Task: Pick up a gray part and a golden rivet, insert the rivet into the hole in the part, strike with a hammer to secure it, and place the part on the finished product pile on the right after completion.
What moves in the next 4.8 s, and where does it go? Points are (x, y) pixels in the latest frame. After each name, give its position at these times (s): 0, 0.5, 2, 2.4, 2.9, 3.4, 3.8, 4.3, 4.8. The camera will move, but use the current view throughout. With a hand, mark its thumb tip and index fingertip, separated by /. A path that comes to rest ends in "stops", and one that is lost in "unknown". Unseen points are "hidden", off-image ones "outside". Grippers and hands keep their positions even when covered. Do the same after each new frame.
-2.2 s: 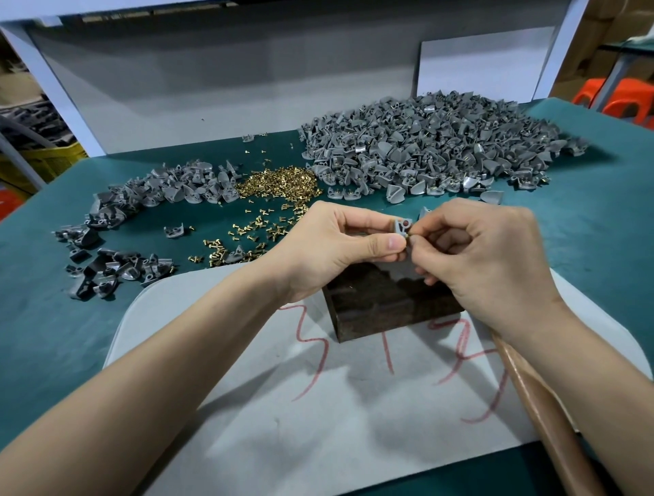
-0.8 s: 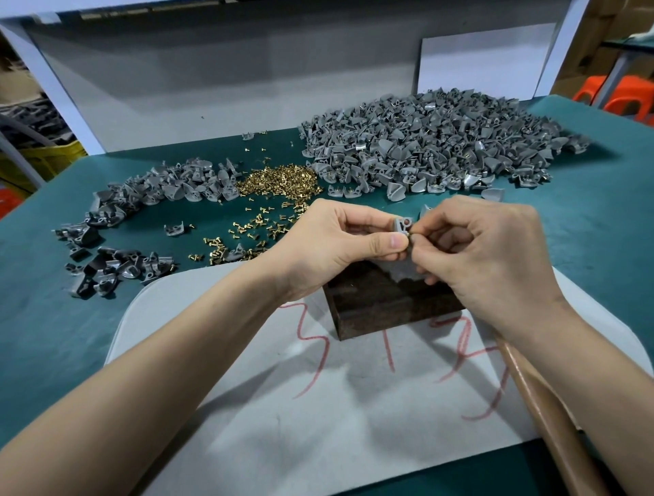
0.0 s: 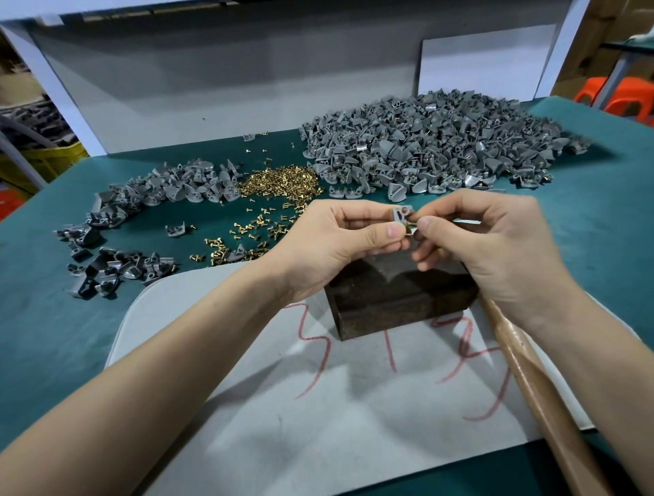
wooden-handled hammer: (528, 376) (521, 357) (548, 353) (574, 358) (582, 339) (561, 349) (547, 363) (527, 373) (513, 361)
small gray part: (404, 219) (397, 225) (380, 261) (381, 260) (379, 261) (381, 262) (378, 262) (397, 117) hidden
golden rivet: (411, 225) (400, 224) (383, 255) (381, 255) (380, 257) (380, 259) (378, 256) hidden hidden
left hand: (395, 236)/(409, 215) (395, 234)/(397, 220) (370, 261)/(369, 260) (368, 262)/(368, 263) (368, 263)/(367, 263) (371, 268)/(366, 271) (365, 263)/(362, 272) (381, 123)/(387, 123) (260, 204)/(267, 195)
right hand: (412, 221)/(411, 226) (468, 226)/(480, 239) (403, 214)/(418, 218) (413, 188)/(424, 202) (412, 201)/(439, 220) (466, 184)/(468, 205) (456, 230)/(460, 255) (459, 237)/(487, 261) (457, 237)/(490, 265)

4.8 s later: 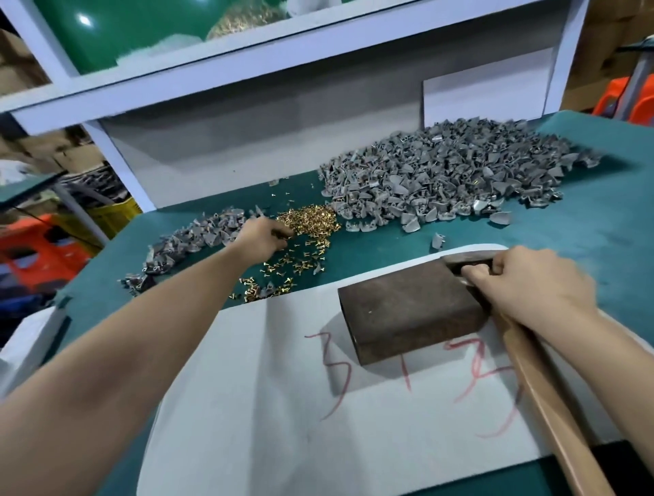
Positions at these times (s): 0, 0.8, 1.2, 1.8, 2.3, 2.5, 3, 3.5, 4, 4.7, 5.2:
wooden-handled hammer: (533, 380) (534, 382) (538, 385) (538, 398) stops
small gray part: hidden hidden hidden (398, 282) (400, 289) (401, 292) (410, 302) (402, 278) (407, 289) (413, 262) (417, 271)
left hand: (285, 242)/(291, 233) (268, 234)/(282, 240) (273, 238)/(276, 241) (407, 260)/(413, 262) (397, 278)/(411, 259) (402, 281)/(416, 264) (394, 293)/(420, 283) (406, 283)/(404, 276) (403, 279)/(392, 280) (408, 263)/(412, 253) (415, 262)/(420, 257)
right hand: (466, 262)/(501, 286) (465, 263)/(501, 290) (466, 261)/(502, 288) (412, 257)/(405, 243) (423, 266)/(423, 263) (425, 269)/(426, 269) (426, 272)/(427, 269) (424, 284)/(425, 283) (412, 282)/(414, 283) (417, 257)/(415, 252) (415, 255)/(416, 258)

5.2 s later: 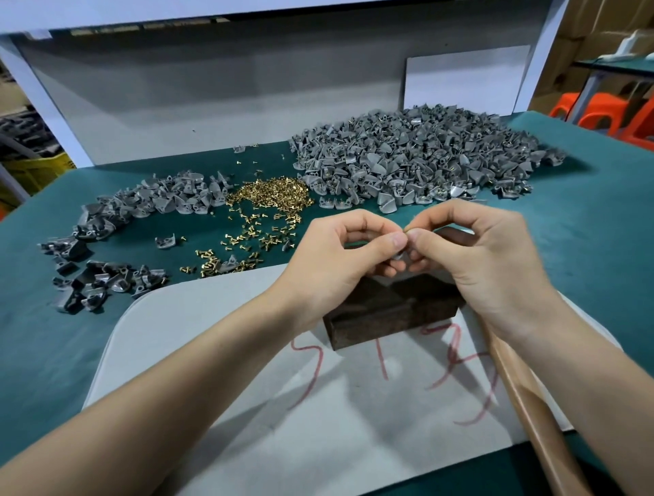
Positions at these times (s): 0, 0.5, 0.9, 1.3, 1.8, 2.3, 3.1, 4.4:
small gray part: (403, 251) (399, 232) (401, 233) (400, 234) (400, 235) (399, 234) (399, 237) (400, 242)
left hand: (401, 242)/(407, 236) (402, 252)/(402, 222) (406, 254)/(404, 227) (402, 256)/(400, 229) (400, 256)/(402, 229) (400, 256)/(402, 229) (400, 258)/(403, 232) (399, 261)/(403, 234)
right hand: (402, 234)/(404, 237) (406, 233)/(412, 231) (405, 235)/(410, 235) (403, 237)/(410, 237) (402, 240)/(408, 239) (407, 239)/(407, 240) (405, 240)/(407, 245) (404, 246)/(406, 253)

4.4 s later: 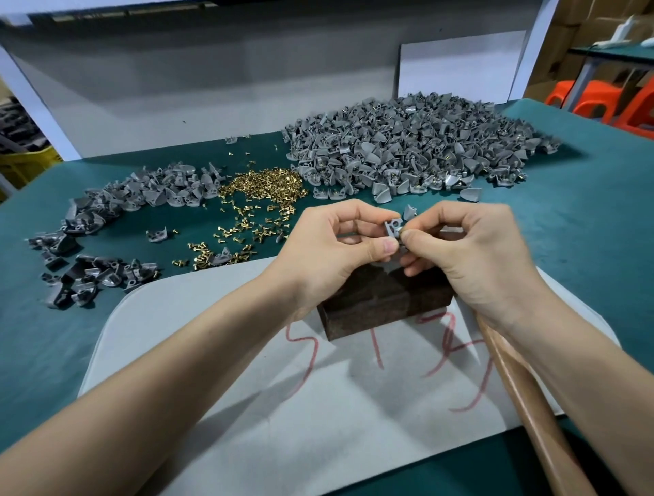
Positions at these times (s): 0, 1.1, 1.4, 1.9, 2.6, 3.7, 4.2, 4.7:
wooden-handled hammer: (514, 374) (514, 374) (514, 374) (516, 370) (575, 387) (546, 382) (542, 386) (554, 372)
small gray part: (394, 230) (397, 223) (396, 223) (381, 253) (373, 264) stops
golden rivet: hidden (404, 231) (404, 229) (390, 242) (373, 259) (372, 264) stops
left hand: (393, 250)/(397, 223) (395, 244)/(399, 218) (397, 242)/(398, 215) (370, 252)/(373, 250) (365, 265)/(364, 264) (361, 269)/(362, 271) stops
right hand: (398, 235)/(400, 242) (406, 221)/(406, 231) (405, 224)/(401, 230) (444, 259)/(476, 274) (402, 231)/(418, 239) (382, 219)/(402, 253) (378, 224)/(396, 252) (391, 213)/(411, 248)

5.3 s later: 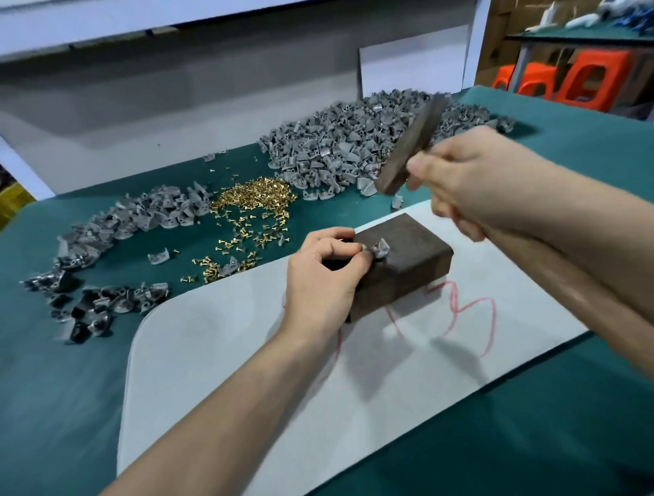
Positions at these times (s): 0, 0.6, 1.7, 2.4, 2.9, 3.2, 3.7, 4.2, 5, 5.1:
wooden-handled hammer: (542, 266) (495, 329) (470, 304) (474, 309) (470, 306) (473, 308) (490, 316) stops
small gray part: hidden hidden hidden hidden hidden hidden hidden (355, 224) (383, 205) (384, 207)
left hand: (369, 255)/(370, 256) (367, 253)/(368, 265) (166, 234)/(172, 212) (203, 221)/(199, 219) (225, 233)/(230, 234) (235, 225)/(240, 228) (389, 210)/(391, 207) (373, 193)/(375, 182) (382, 214)/(382, 195) (382, 214)/(382, 196)
right hand: (407, 155)/(416, 191) (426, 218)/(453, 246) (425, 226)/(441, 247) (425, 221)/(441, 243) (425, 221)/(442, 245) (423, 221)/(449, 228) (394, 206)/(386, 199) (389, 209)/(395, 206) (386, 206)/(391, 203) (386, 207)/(390, 205)

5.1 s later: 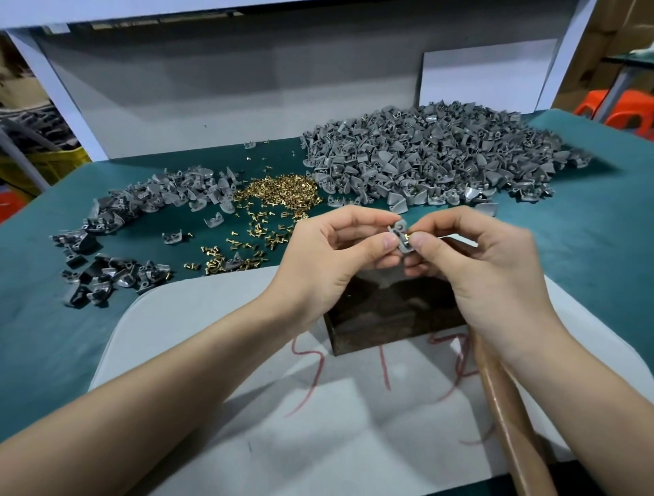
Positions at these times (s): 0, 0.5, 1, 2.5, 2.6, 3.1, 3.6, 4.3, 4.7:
small gray part: (402, 236) (405, 239) (405, 239) (408, 244) (407, 244) (407, 242) (406, 241) (410, 246) (411, 246)
golden rivet: (407, 237) (410, 245) (408, 248) hidden hidden (416, 243) (419, 243) (415, 247) hidden
left hand: (397, 244)/(402, 224) (400, 249)/(402, 229) (399, 252)/(404, 225) (396, 260)/(405, 235) (396, 260)/(403, 235) (399, 258)/(400, 234) (401, 260)/(394, 238) (405, 264)/(402, 240) (405, 263)/(404, 240)
right hand: (406, 236)/(408, 236) (407, 246)/(410, 248) (407, 247)/(412, 248) (404, 247)/(413, 254) (405, 247)/(414, 253) (421, 236)/(416, 251) (439, 232)/(427, 246) (410, 250)/(418, 256) (410, 251)/(418, 257)

